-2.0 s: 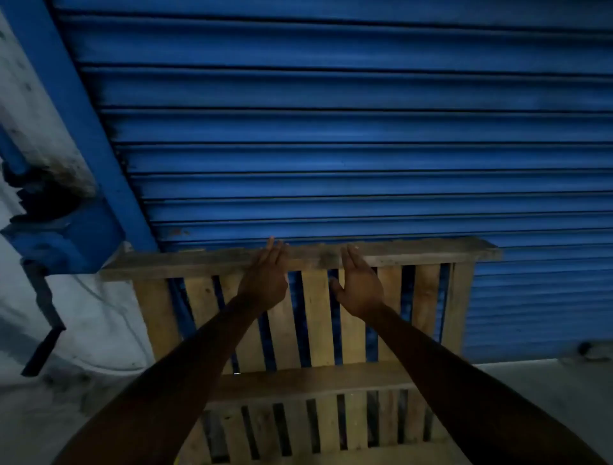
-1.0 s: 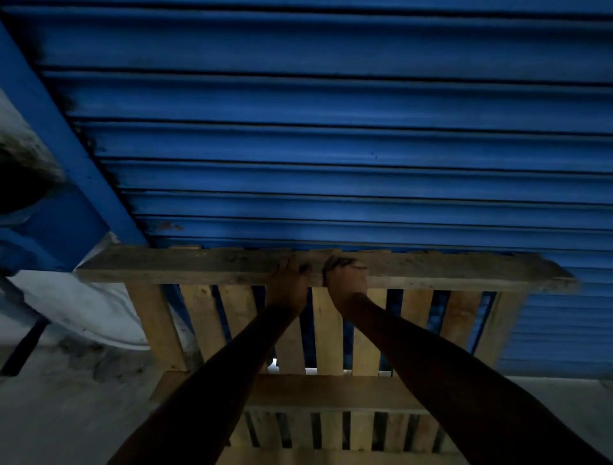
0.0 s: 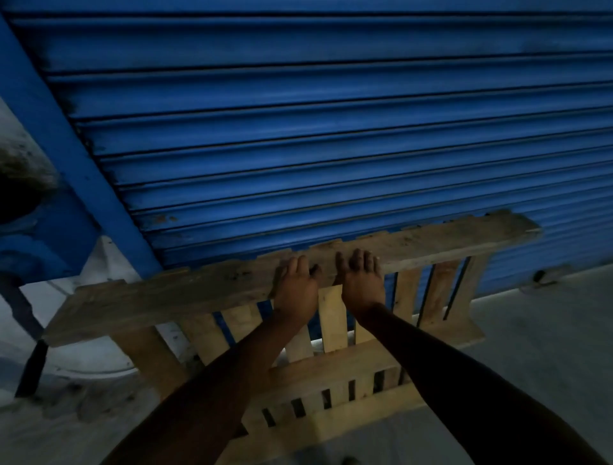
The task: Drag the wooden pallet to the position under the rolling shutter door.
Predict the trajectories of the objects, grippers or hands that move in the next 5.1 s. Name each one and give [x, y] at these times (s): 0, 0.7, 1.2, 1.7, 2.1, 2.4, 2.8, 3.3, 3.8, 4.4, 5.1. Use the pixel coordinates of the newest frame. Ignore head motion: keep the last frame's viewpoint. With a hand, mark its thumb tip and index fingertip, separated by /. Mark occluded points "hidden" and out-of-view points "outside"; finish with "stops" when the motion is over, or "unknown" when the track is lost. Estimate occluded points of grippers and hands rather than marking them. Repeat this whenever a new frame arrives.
wooden slatted pallet: [324, 364] [351, 418] outside outside outside outside outside outside outside outside outside
left hand: [312, 286]/[315, 267] [341, 349]/[343, 326] [362, 418]/[366, 383] [367, 458]/[372, 399] outside/[370, 413] outside/[373, 428] outside outside outside outside outside
right hand: [347, 273]/[342, 248] [357, 343]/[371, 302] [378, 405]/[399, 362] [388, 447]/[393, 425] outside/[442, 448] outside outside outside outside outside outside

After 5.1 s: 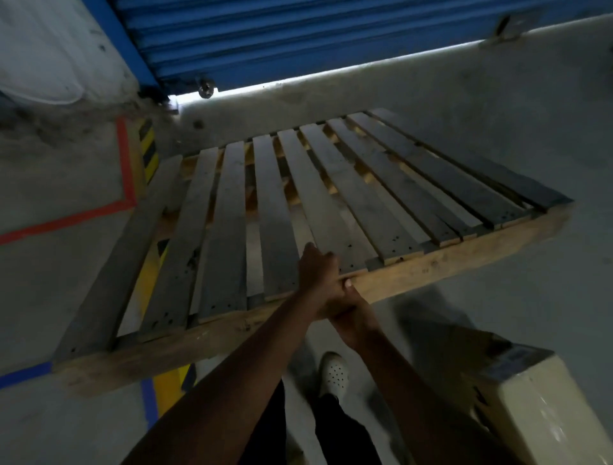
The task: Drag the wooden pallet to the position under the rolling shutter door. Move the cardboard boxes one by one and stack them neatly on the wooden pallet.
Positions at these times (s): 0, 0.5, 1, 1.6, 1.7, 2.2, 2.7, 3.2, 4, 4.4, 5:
wooden slatted pallet: [305, 206] [307, 230] [311, 239] [313, 249] [314, 247] [313, 241] [305, 228] stops
left hand: [330, 255]/[320, 249] [336, 317]/[335, 318] [336, 337]/[336, 333] [328, 335]/[330, 335] [328, 336]/[329, 335] [330, 341]/[330, 336] [327, 338]/[319, 331] [321, 377]/[300, 346] outside/[264, 450] outside/[313, 432] outside/[545, 445]
right hand: [347, 290]/[332, 285] [353, 336]/[339, 337] [348, 344]/[339, 344] [334, 349]/[341, 337] [332, 347]/[344, 333] [328, 349]/[344, 331] [330, 344]/[346, 321] [345, 376]/[367, 334] outside/[426, 444] outside/[476, 457] outside

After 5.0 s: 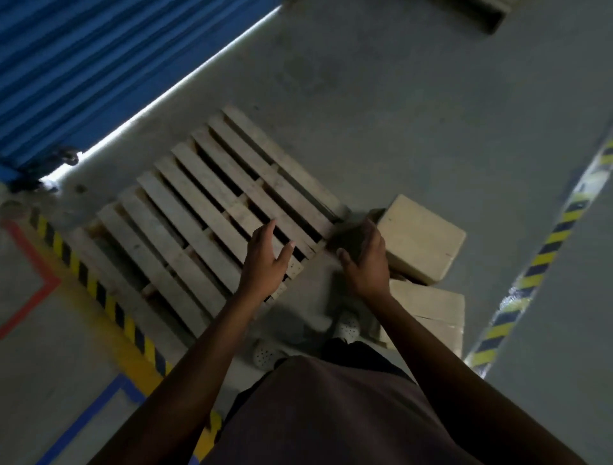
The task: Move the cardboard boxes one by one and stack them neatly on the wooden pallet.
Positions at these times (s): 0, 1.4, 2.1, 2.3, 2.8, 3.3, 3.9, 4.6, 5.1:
taped cardboard box with labels: [419, 240] [419, 240] [412, 248] [407, 252] [404, 253] [421, 226] [429, 184] [436, 175] [448, 169]
left hand: [291, 240]/[273, 216] [397, 245]/[389, 242] [395, 241]/[378, 229] [399, 235]/[377, 227] [387, 198]/[393, 212] [421, 139]/[423, 166] [408, 121]/[425, 136] [450, 74]/[442, 99] [446, 86]/[450, 101]
right hand: [340, 249]/[370, 222] [411, 230]/[432, 219] [418, 217]/[439, 210] [420, 219]/[439, 223] [451, 226]/[443, 240] [488, 228]/[473, 225] [514, 204]/[507, 190] [536, 158]/[518, 157] [563, 157]/[545, 150]

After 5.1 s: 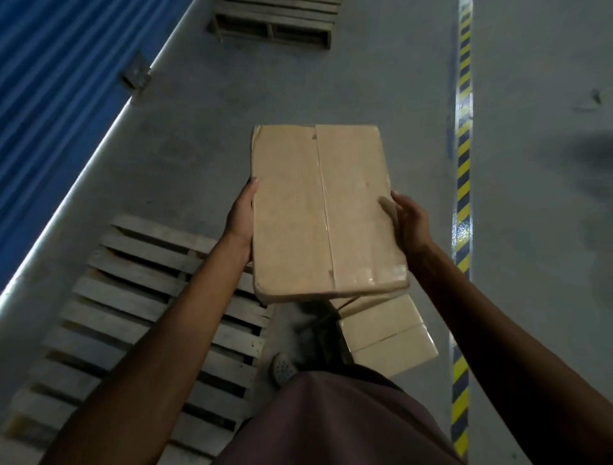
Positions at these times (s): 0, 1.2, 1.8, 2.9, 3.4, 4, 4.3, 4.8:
taped cardboard box with labels: [328, 213] [298, 246] [205, 295] outside outside [36, 412] [63, 398] [82, 392]
left hand: [259, 181]/[276, 184] [222, 214]/[240, 219] [129, 321]/[143, 318] outside outside [25, 438]/[2, 449] [56, 420]/[40, 425] [75, 411]/[61, 416]
right hand: [392, 195]/[372, 200] [342, 200]/[331, 215] [231, 244]/[224, 259] outside outside [56, 390]/[70, 375] [79, 380]/[90, 368] [96, 376]/[107, 364]

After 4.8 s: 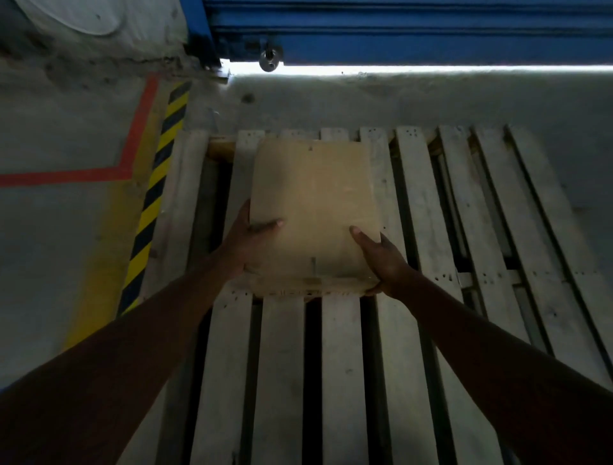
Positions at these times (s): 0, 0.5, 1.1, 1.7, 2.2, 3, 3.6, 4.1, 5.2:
taped cardboard box with labels: [312, 216] [313, 221] [300, 225] stops
left hand: [290, 223]/[266, 201] [287, 226]/[260, 209] [307, 269]/[263, 237] unknown
right hand: [352, 229]/[360, 232] [351, 234]/[360, 239] [430, 234]/[441, 242] unknown

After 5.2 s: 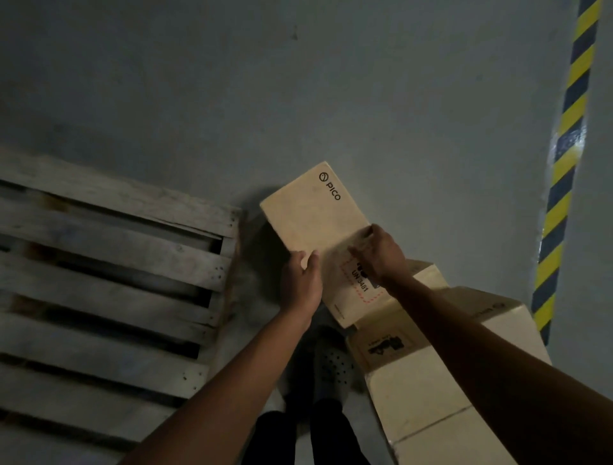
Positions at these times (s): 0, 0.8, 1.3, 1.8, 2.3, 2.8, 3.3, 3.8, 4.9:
PICO cardboard box: [326, 240] [289, 266] [292, 265] [292, 262] [304, 323] [295, 260] [282, 313] [252, 425] hidden
left hand: [314, 251]/[309, 252] [289, 270]/[267, 276] [292, 273]/[256, 280] [255, 251]/[216, 239] [217, 251]/[226, 254] [145, 244]/[184, 262] unknown
right hand: [345, 243]/[360, 238] [294, 281]/[300, 272] [328, 240]/[347, 240] [325, 237]/[345, 247] [323, 258]/[350, 289] [375, 273]/[397, 277] unknown

